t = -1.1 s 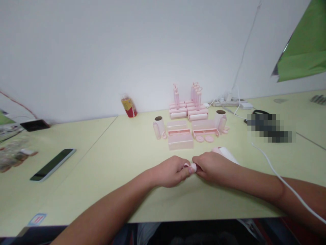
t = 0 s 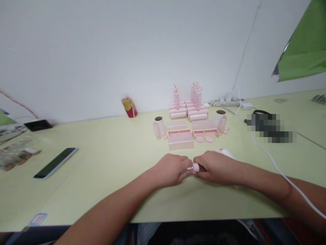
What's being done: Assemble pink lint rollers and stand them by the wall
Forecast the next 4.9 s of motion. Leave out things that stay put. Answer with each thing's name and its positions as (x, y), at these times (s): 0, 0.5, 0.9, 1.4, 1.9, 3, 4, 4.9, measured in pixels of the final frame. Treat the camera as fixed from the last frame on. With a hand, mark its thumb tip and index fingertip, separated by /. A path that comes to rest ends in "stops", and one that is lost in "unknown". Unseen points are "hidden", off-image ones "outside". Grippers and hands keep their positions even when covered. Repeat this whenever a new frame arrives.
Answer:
pink lint roller: (224, 154) (204, 161) (202, 167) (193, 131) (193, 131) (189, 134) (187, 137) (186, 138)
pink handle cap with hanging loop: (195, 167) (195, 158) (210, 137) (245, 126) (242, 125) (237, 134) (232, 136) (227, 140)
translucent pink roller cover: (181, 141) (181, 141) (181, 140) (174, 130) (176, 130) (169, 132) (173, 137) (174, 137)
left hand: (192, 173)/(188, 173) (176, 149)/(175, 134) (178, 148)/(175, 148) (173, 136)/(177, 143) (175, 138)/(181, 145) (179, 145)/(177, 138) (182, 148)/(180, 141) (180, 146)/(179, 148)
right hand: (197, 172)/(202, 173) (196, 163)/(202, 166) (197, 146)/(207, 155) (219, 124)/(215, 127) (217, 124)/(213, 126) (213, 136)/(208, 129) (209, 138)/(203, 132) (205, 141)/(197, 135)

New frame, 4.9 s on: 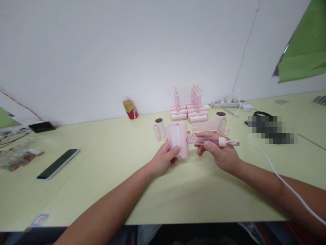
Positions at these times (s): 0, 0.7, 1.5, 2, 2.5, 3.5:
pink lint roller: (185, 140) (186, 145) (189, 150) (189, 150) (190, 152) (192, 156)
pink handle cap with hanging loop: (226, 142) (227, 143) (211, 133) (209, 134) (207, 133) (201, 137)
translucent pink roller cover: (174, 139) (176, 147) (185, 158) (186, 158) (186, 160) hidden
left hand: (180, 148)/(179, 149) (174, 140)/(181, 159) (183, 150)/(186, 152) (182, 150)/(183, 154) (182, 150)/(182, 156) (190, 170)/(190, 156)
right hand: (204, 143)/(197, 137) (197, 152)/(192, 146) (194, 149)/(195, 147) (194, 150)/(193, 146) (194, 150)/(194, 147) (192, 157)/(197, 159)

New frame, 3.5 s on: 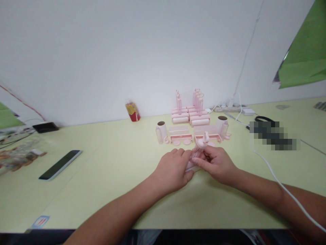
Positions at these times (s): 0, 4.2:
pink lint roller: (194, 160) (151, 109)
pink handle cap with hanging loop: (203, 141) (146, 95)
right hand: (194, 160)/(200, 163) (196, 158)/(192, 156)

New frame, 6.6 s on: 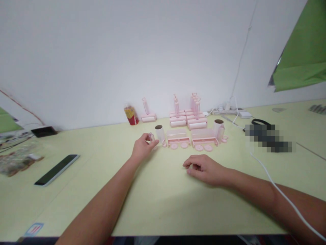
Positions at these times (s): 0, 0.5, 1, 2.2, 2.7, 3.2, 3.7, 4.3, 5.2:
white adhesive paper roll: (160, 134) (161, 134) (161, 133) (178, 163) (182, 163) (183, 163) (181, 162) (182, 166) (182, 167)
round pink end cap: (184, 145) (184, 145) (184, 145) (186, 150) (188, 153) (191, 156) (186, 153) (181, 154) (180, 156)
left hand: (158, 140)/(152, 139) (160, 127)/(158, 127) (160, 128)/(158, 127) (183, 164)/(179, 148) (186, 172)/(182, 149) (196, 169)/(192, 150) (191, 165)/(189, 146) (186, 161)/(184, 151) (187, 162)/(185, 155)
right hand: (189, 172)/(185, 170) (190, 165)/(184, 160) (186, 164)/(182, 156) (189, 159)/(186, 155) (192, 157)/(189, 159) (196, 158)/(194, 160) (195, 162)/(191, 158) (195, 167)/(188, 155) (192, 166)/(184, 159)

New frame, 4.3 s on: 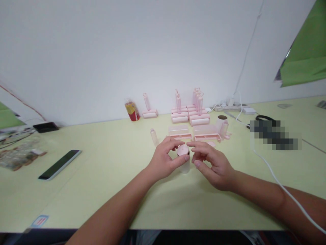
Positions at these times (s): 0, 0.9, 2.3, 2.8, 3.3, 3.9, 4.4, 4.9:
round pink end cap: (176, 142) (176, 142) (176, 142) (176, 142) (178, 143) (174, 149) (173, 156) (175, 164)
left hand: (188, 158)/(187, 147) (189, 158)/(187, 151) (190, 163)/(187, 147) (174, 143)/(176, 140) (180, 154)/(181, 149) (179, 155)/(177, 151) (177, 159)/(173, 155) (176, 170)/(177, 163)
right hand: (198, 163)/(191, 152) (195, 162)/(187, 155) (195, 164)/(186, 153) (195, 168)/(184, 155) (195, 166)/(186, 157) (196, 163)/(190, 158) (196, 163)/(190, 157) (195, 158)/(194, 153)

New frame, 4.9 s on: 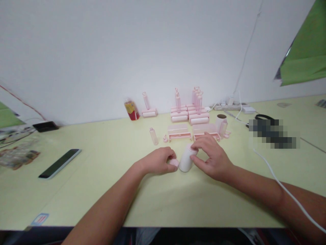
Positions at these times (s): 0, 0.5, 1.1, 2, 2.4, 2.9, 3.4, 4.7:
white adhesive paper roll: (187, 159) (188, 157) (190, 155) (189, 154) (186, 147) (182, 150) (182, 148) (193, 140)
round pink end cap: hidden (193, 143) (195, 143) (199, 144) (201, 145) (197, 149) hidden hidden
round pink end cap: (174, 163) (177, 166) (176, 176) (168, 152) (168, 150) (167, 152) (167, 147) (181, 142)
left hand: (175, 168)/(176, 162) (179, 170)/(179, 168) (177, 187)/(176, 174) (171, 156)/(168, 153) (167, 136)/(171, 147) (163, 134)/(178, 145) (158, 131)/(177, 138) (175, 157)/(183, 140)
right hand: (194, 157)/(193, 151) (192, 159)/(191, 143) (195, 155)/(191, 141) (193, 151)/(199, 147) (196, 146)/(205, 148) (193, 156)/(203, 157) (191, 146)/(198, 152) (201, 135)/(204, 137)

